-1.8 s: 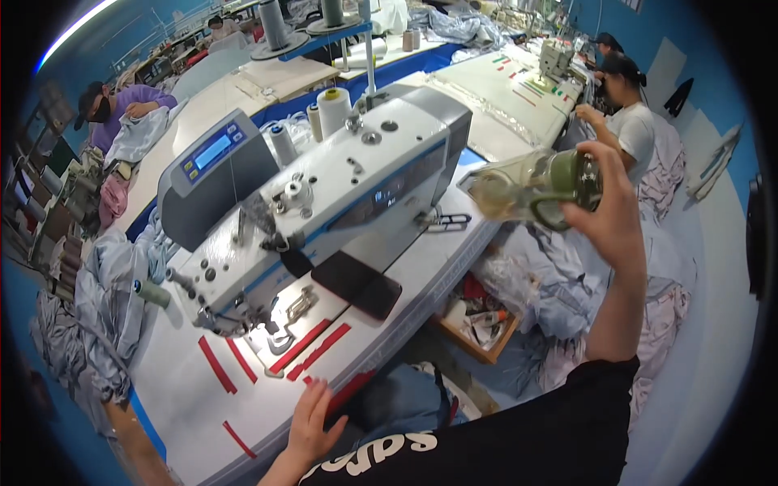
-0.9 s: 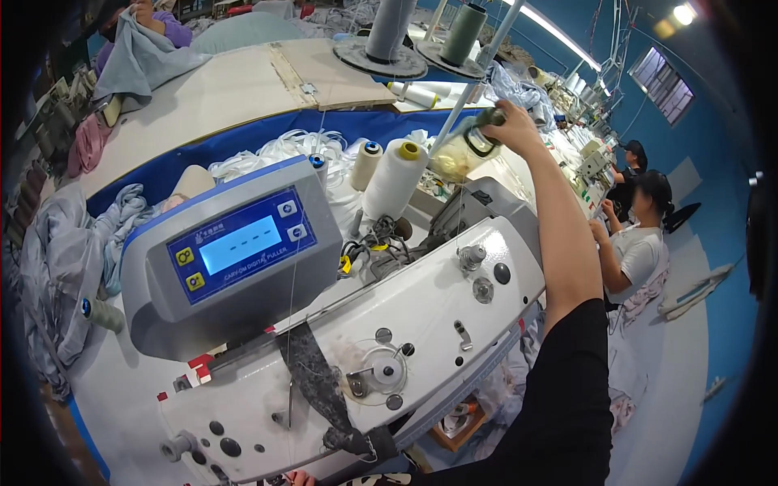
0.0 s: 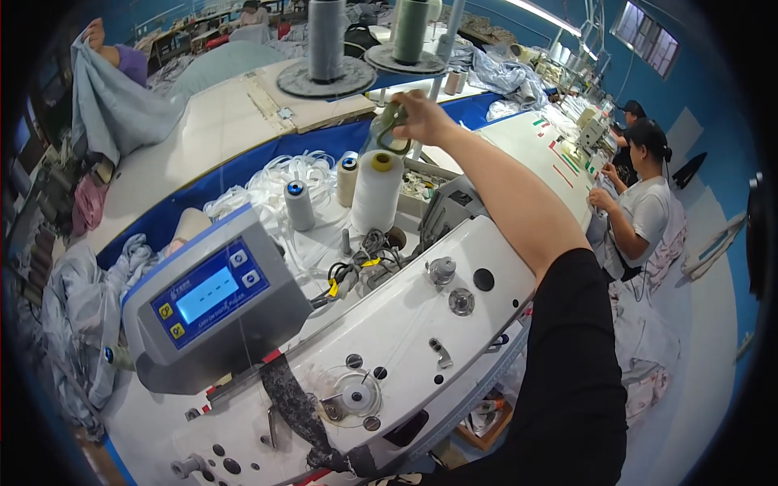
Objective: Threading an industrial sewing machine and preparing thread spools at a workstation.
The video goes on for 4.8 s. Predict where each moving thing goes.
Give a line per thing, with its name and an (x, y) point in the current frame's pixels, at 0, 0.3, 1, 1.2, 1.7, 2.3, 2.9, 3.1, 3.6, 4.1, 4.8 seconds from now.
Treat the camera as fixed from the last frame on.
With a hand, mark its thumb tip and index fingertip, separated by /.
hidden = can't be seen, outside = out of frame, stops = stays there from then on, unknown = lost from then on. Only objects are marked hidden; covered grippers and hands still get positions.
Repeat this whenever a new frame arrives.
clear bottle with green lid: (390, 134) (418, 160) (402, 148) (402, 148) hidden hidden hidden hidden hidden hidden hidden
left hand: outside outside outside outside (315, 452)/(321, 448) (308, 401)/(315, 398) (293, 389)/(300, 387) (301, 438)/(308, 436) outside outside outside
right hand: (398, 132)/(400, 100) (401, 142)/(400, 112) (523, 106)/(517, 91) (541, 335)/(531, 326) (361, 460)/(355, 463) (362, 461)/(357, 461) (362, 464)/(356, 466) (365, 460)/(360, 460) outside outside outside

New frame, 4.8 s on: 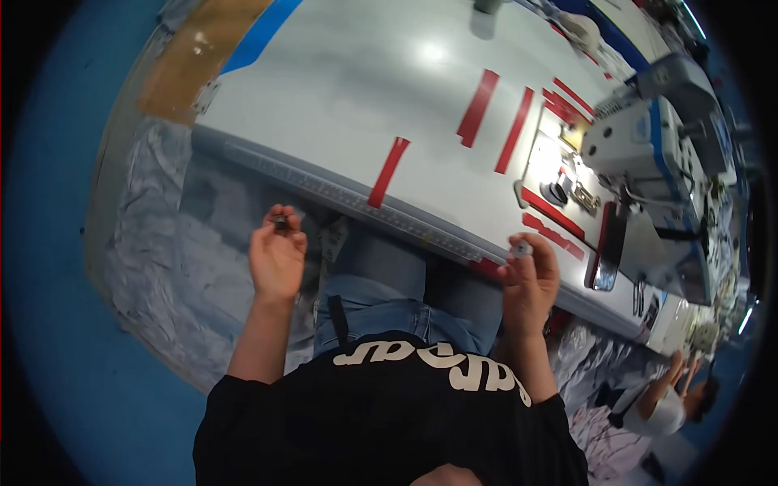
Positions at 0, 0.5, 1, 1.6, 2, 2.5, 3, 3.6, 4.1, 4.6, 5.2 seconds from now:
metal bobbin case: (281, 224) (275, 190) (245, 275) hidden hidden hidden hidden (233, 250) hidden hidden hidden
blue plastic drawer: hidden hidden (261, 220) (239, 216) stops
metal bobbin with grey-green thread: (523, 250) (399, 238) (357, 241) (330, 251) (291, 245) (291, 255) (300, 260) (303, 261) (306, 261) (312, 255) (311, 255)
silver metal bobbin: hidden hidden (276, 240) (262, 236) (253, 232) (240, 228) (243, 209) stops
metal bobbin with dark thread: hidden hidden (263, 228) (263, 228) (263, 228) (263, 228) (269, 225) (254, 233) (251, 256) stops
metal bobbin with white thread: hidden hidden (234, 199) (234, 199) (234, 199) (234, 199) (234, 199) (234, 199) (239, 199) (243, 198) (238, 242)
left hand: (275, 221)/(280, 205) (263, 180)/(271, 177) (228, 264)/(240, 257) (266, 247)/(258, 243) (260, 239)/(252, 237) (239, 234)/(229, 225) (267, 233)/(263, 227) (255, 247)/(248, 228) (264, 193)/(261, 184) (260, 210)/(248, 201) (259, 235)/(250, 232)
right hand: (517, 255)/(518, 235) (402, 245)/(402, 223) (357, 251)/(355, 229) (330, 263)/(325, 243) (296, 255)/(282, 235) (300, 262)/(282, 246) (308, 267)/(292, 251) unknown

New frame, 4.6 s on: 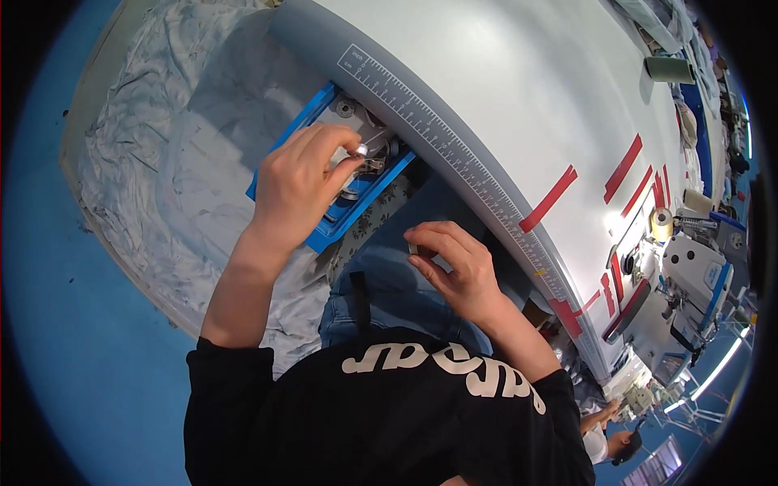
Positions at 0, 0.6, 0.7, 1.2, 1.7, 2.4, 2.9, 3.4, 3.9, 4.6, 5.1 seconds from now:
metal bobbin case: hidden hidden hidden hidden hidden (254, 196) (251, 237) hidden hidden hidden hidden
blue plastic drawer: (332, 164) (325, 169) (325, 171) (319, 186) (319, 186) (319, 186) (319, 186) (319, 186) hidden hidden hidden
metal bobbin with light grey thread: hidden (347, 96) (347, 96) (347, 96) (329, 119) (301, 173) (296, 206) (553, 221) (632, 298) hidden hidden
metal bobbin with white thread: (361, 149) (315, 204) (315, 204) (315, 204) (315, 204) (315, 204) hidden hidden hidden hidden hidden
left hand: (356, 163)/(348, 147) (337, 193)/(324, 186) (335, 198)/(322, 194) (316, 186)/(310, 175) (312, 154)/(321, 138) (300, 186)/(292, 142) (284, 215)/(278, 178) (538, 224)/(572, 203) (448, 108)/(444, 110) (684, 126)/(684, 113) (669, 184)/(672, 177)

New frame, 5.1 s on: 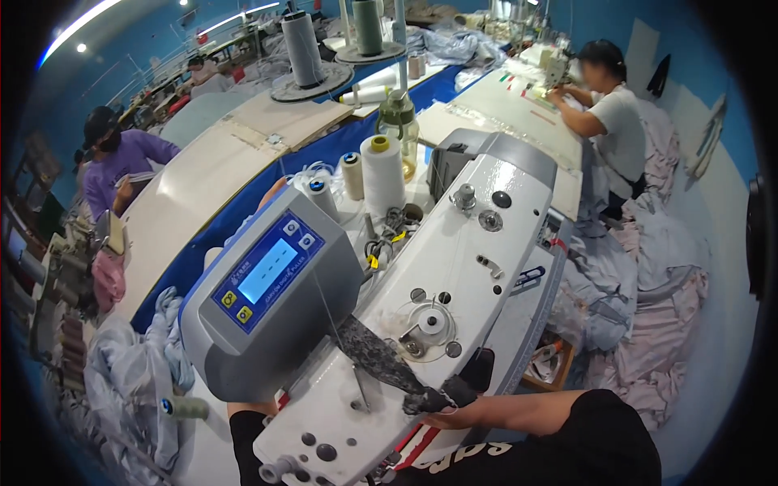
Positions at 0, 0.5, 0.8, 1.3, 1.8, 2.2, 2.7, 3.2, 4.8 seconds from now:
pale beige thread cone: hidden hidden (258, 297) (247, 327) hidden hidden hidden hidden hidden
light grey thread cone: (322, 199) (322, 199) (322, 199) (322, 199) (322, 199) (322, 199) (327, 183) (265, 208) outside
left hand: (278, 364)/(271, 342) (307, 258)/(295, 245) (262, 298)/(253, 289) (265, 332)/(248, 312) (257, 215)/(256, 197) (311, 205)/(323, 187) (326, 210)/(328, 186) (307, 263)/(299, 249) outside
right hand: (419, 419)/(404, 408) (458, 401)/(444, 391) (460, 392)/(446, 386) (417, 405)/(409, 396) (405, 419)/(398, 411) (410, 420)/(408, 413) (422, 426)/(409, 404) (421, 412)/(407, 396) outside

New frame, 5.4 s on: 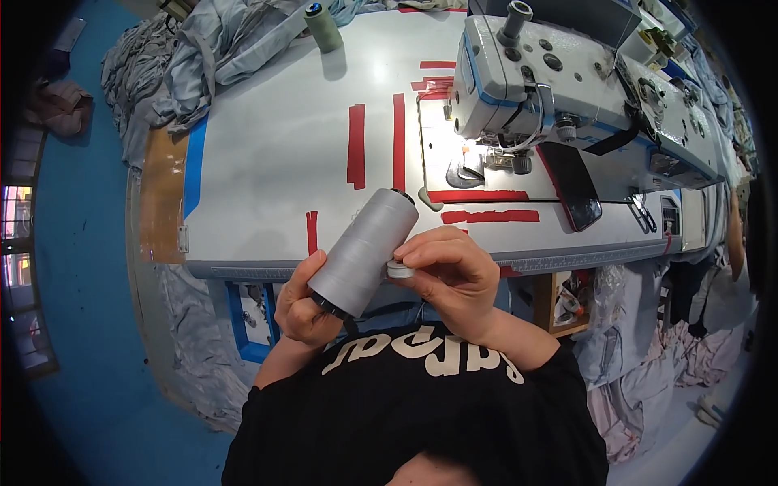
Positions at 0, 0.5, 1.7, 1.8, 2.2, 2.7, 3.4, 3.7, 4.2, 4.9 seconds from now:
metal bobbin with light grey thread: (400, 270) (387, 259) (353, 222) (353, 222) (374, 208) (389, 202) (350, 216) (344, 219) (343, 219) (368, 214)
light grey thread cone: (363, 253) (353, 246) (334, 215) (334, 216) (329, 212) (345, 219) (324, 222) (317, 225) (316, 225) (307, 203)
left hand: (364, 288)/(323, 278) (354, 274)/(315, 280) (333, 264)/(323, 261) (334, 264)/(323, 261) (330, 241)/(312, 224) (355, 242)/(331, 222) (339, 250)/(318, 227) (336, 252)/(317, 230) (336, 255)/(317, 231) (292, 261)/(270, 246)
right hand: (404, 279)/(408, 261) (392, 269)/(393, 250) (361, 228)/(358, 214) (359, 228)/(357, 215) (377, 215)/(376, 203) (392, 209)/(393, 196) (353, 226)/(355, 210) (346, 228)/(349, 211) (345, 229)/(347, 211) (369, 218)/(370, 205)

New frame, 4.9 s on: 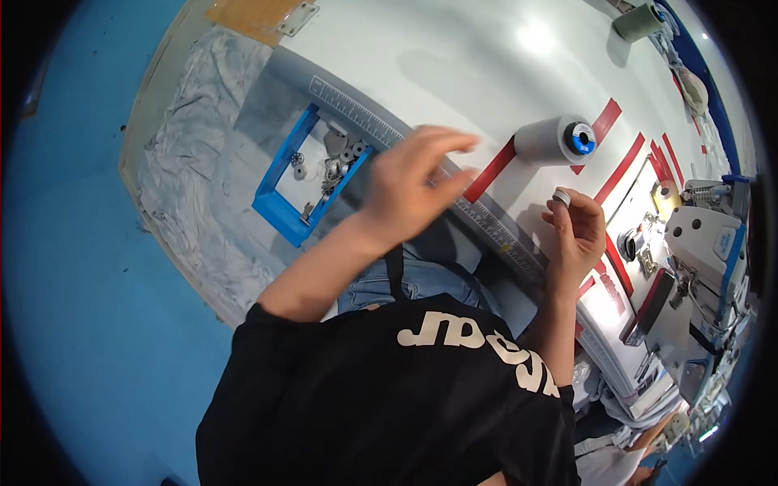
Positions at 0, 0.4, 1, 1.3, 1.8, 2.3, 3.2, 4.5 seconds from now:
left hand: (464, 168)/(458, 130) (287, 173)/(297, 157) (325, 176)/(329, 162) (313, 184)/(310, 176) (324, 207)/(322, 196) (324, 174)/(322, 164) (318, 180)/(317, 171) (342, 168)/(336, 161)

